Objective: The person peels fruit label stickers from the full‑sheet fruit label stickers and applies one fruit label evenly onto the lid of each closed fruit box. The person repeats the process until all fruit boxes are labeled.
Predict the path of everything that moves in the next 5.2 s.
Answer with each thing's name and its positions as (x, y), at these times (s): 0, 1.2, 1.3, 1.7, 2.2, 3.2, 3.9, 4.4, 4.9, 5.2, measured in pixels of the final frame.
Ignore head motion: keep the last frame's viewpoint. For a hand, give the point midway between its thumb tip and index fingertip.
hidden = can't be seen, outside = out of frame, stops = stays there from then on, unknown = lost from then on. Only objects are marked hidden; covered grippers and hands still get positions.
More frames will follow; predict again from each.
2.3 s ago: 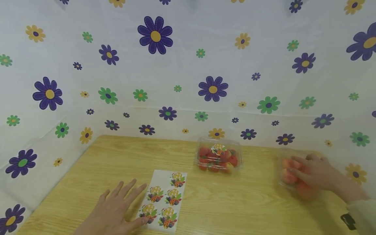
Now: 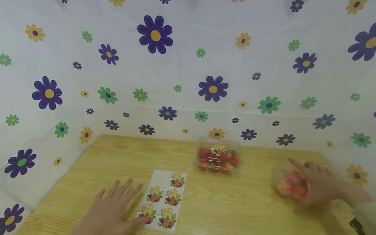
clear plastic box of peaches: (303, 185) (300, 186) (300, 186) (298, 188) (293, 189) (277, 193) (265, 194) (257, 196) (250, 196) (246, 196)
right hand: (278, 175) (274, 173) (273, 174) (271, 175) (266, 178) (252, 185) (241, 185) (235, 186) (227, 187) (224, 188)

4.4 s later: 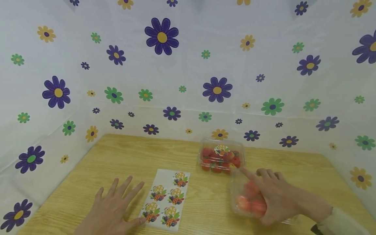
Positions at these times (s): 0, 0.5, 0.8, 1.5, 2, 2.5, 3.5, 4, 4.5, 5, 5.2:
clear plastic box of peaches: (260, 196) (253, 196) (249, 196) (245, 197) (240, 197) (235, 196) (229, 196) stops
right hand: (239, 187) (231, 187) (227, 188) (223, 189) (219, 188) (214, 188) (208, 191) (206, 192) (206, 183) (207, 188) (207, 189)

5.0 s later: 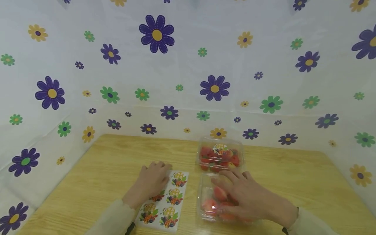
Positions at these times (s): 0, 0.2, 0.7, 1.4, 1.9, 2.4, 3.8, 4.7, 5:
sheet of fruit label stickers: (164, 200) (164, 201) (168, 196) (173, 195) (176, 201) (180, 206) (172, 199) (175, 197) (176, 195)
colorful fruit label sticker: (179, 180) (179, 180) (180, 173) (186, 177) (188, 188) (190, 188) (188, 192) stops
left hand: (166, 169) (165, 172) (166, 166) (170, 171) (174, 174) (177, 172) (180, 177) (173, 180) (170, 181)
right hand: (205, 189) (205, 189) (207, 183) (192, 167) (188, 174) (184, 176) (184, 189) (186, 184) (185, 182)

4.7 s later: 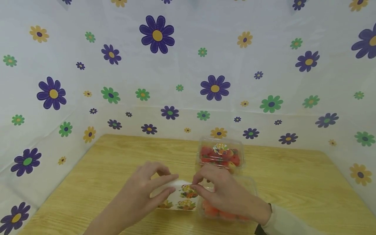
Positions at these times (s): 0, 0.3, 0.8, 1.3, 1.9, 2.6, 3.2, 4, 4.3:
colorful fruit label sticker: (189, 191) (187, 189) (185, 188) (185, 189) (184, 193) stops
right hand: (186, 183) (185, 181) (183, 180) (183, 182) (183, 185) (183, 188) stops

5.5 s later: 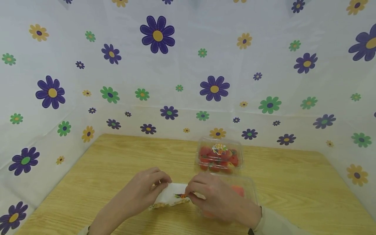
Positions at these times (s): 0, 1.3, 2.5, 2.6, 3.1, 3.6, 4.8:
right hand: (182, 192) (182, 194) (182, 196) (182, 196) (182, 198) (182, 199) (182, 200)

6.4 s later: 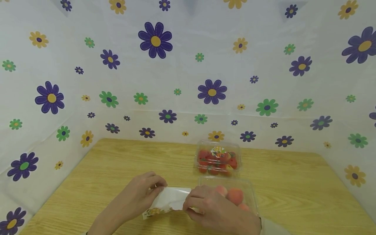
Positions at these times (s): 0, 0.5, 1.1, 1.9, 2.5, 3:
colorful fruit label sticker: (177, 206) (177, 207) (177, 208) (177, 210) (188, 198) (209, 187)
left hand: (161, 184) (161, 185) (160, 184) (159, 184) (156, 184) (153, 189)
right hand: (179, 206) (179, 207) (179, 208) (180, 208) (188, 193) (206, 179)

